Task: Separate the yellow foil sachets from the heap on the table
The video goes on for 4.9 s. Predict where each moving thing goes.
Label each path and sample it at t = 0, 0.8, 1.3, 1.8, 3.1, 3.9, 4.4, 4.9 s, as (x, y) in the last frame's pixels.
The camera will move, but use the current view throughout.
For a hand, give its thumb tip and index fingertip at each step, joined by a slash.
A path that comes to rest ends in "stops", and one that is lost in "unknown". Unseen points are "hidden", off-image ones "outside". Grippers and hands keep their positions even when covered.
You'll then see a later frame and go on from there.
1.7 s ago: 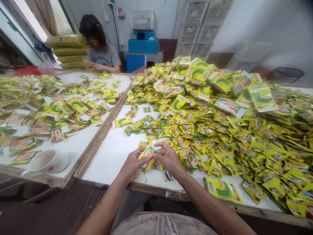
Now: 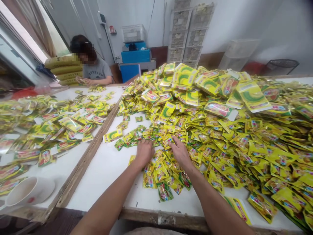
yellow printed snack box: (167, 111) (167, 111) (167, 111) (169, 111) (155, 158) (154, 159) stops
small yellow foil sachets: (169, 141) (159, 151) (172, 142) (177, 140) (170, 146) (165, 146) (164, 146) (162, 148)
left hand: (152, 147)/(154, 144) (158, 150)/(152, 151) (165, 138)/(162, 142) (169, 114)/(170, 104) (157, 156)/(157, 152) (156, 156)/(156, 151) stops
right hand: (169, 142)/(167, 138) (158, 151)/(157, 150) (167, 143)/(166, 139) (172, 140)/(171, 139) (167, 148)/(166, 143) (164, 147)/(163, 145) (162, 149)/(164, 148) (163, 152)/(166, 150)

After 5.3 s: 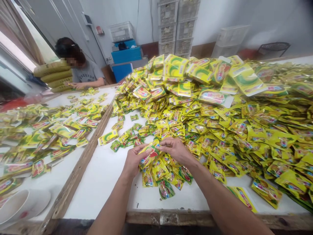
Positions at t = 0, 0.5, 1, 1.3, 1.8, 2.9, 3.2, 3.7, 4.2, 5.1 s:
yellow printed snack box: (149, 155) (148, 158) (150, 154) (149, 157) (148, 159) (47, 133) hidden hidden hidden hidden
yellow foil sachet: hidden hidden hidden hidden hidden (133, 163) (133, 163) (133, 164) (140, 159) (124, 162)
left hand: (151, 151)/(149, 145) (151, 151)/(150, 147) (149, 149)/(149, 145) (149, 148)/(150, 147) (150, 148)/(150, 148) (72, 132)/(47, 132) (119, 142)/(119, 137) (136, 166)/(129, 162) (147, 163)/(145, 159) (125, 160)/(125, 157)
right hand: (158, 147)/(159, 150) (150, 153)/(152, 157) (158, 144)/(158, 138) (158, 150)/(155, 140) (149, 162)/(150, 139) (147, 133)/(143, 126) (146, 136)/(140, 134) (152, 143)/(153, 139) (149, 156)/(152, 150) (137, 146)/(137, 146)

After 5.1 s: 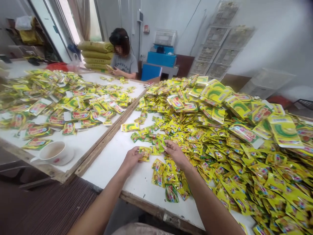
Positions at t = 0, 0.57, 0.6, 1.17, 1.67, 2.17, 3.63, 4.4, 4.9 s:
yellow foil sachet: (144, 153) (162, 161) (163, 161) (166, 166) (168, 170) (171, 169) hidden hidden hidden
yellow printed snack box: hidden hidden hidden hidden hidden hidden hidden (170, 149) (164, 156)
left hand: (147, 153)/(145, 150) (165, 163)/(160, 162) (165, 164)/(160, 163) (169, 164)/(166, 160) (171, 168)/(168, 165) (171, 165)/(168, 162) (176, 165)/(172, 164) (175, 155)/(167, 143) (165, 155)/(161, 150)
right hand: (162, 146)/(160, 145) (165, 160)/(166, 160) (164, 161)/(167, 161) (177, 172)/(168, 172) (171, 166)/(173, 169) (177, 166)/(178, 169) unknown

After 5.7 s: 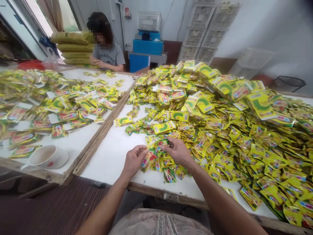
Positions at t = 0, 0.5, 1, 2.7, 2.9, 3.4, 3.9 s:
yellow printed snack box: (149, 157) (150, 159) (149, 165) hidden hidden hidden hidden
yellow printed snack box: (164, 127) (164, 127) (164, 127) (160, 127) (157, 127) (132, 151) (132, 158)
green and yellow foil sachet: (162, 143) (158, 147) (157, 149) hidden hidden hidden hidden
right hand: (159, 146)/(166, 149) (158, 149)/(158, 149) (156, 150)/(158, 146) (167, 134)/(160, 123) (166, 131)/(159, 128) (151, 134)/(146, 130) (147, 140)/(146, 136)

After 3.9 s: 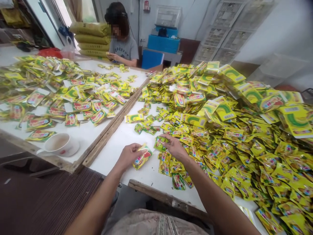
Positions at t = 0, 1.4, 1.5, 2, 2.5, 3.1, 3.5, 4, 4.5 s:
yellow printed snack box: (142, 157) (143, 160) (144, 161) (147, 160) (148, 161) (111, 93) hidden hidden hidden
yellow printed snack box: (193, 120) (193, 120) (193, 120) (193, 120) (193, 120) (192, 119) (167, 135) (134, 154) (130, 156)
green and yellow foil sachet: (161, 143) (156, 148) (156, 151) (156, 150) hidden hidden hidden hidden hidden
green foil sachet: hidden hidden hidden hidden hidden hidden hidden (155, 136) (151, 143)
left hand: (146, 151)/(144, 149) (148, 151)/(146, 148) (149, 153)/(148, 149) (151, 155)/(149, 148) (152, 154)/(151, 149) (122, 103)/(109, 96) (152, 142)/(146, 127) (137, 147)/(134, 144) (135, 148)/(131, 146)
right hand: (160, 141)/(158, 137) (156, 146)/(156, 141) (155, 149)/(156, 146) (155, 150)/(155, 142) (155, 151)/(153, 143) (191, 121)/(196, 112) (178, 129)/(174, 130) (152, 142)/(151, 133) (156, 131)/(158, 134)

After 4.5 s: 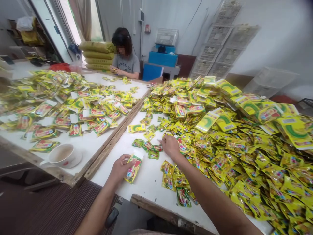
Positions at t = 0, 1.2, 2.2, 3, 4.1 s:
yellow printed snack box: (133, 168) (137, 173) (139, 172) (145, 176) (112, 105)
green foil sachet: (154, 155) (145, 158) hidden hidden hidden
left hand: (138, 160)/(134, 158) (142, 165)/(141, 159) (144, 164)/(143, 157) (150, 167)/(151, 160) (123, 114)/(111, 105)
right hand: (158, 142)/(161, 144) (146, 159)/(145, 153) (155, 157)/(150, 156) (154, 162)/(154, 158) (178, 149)/(182, 139)

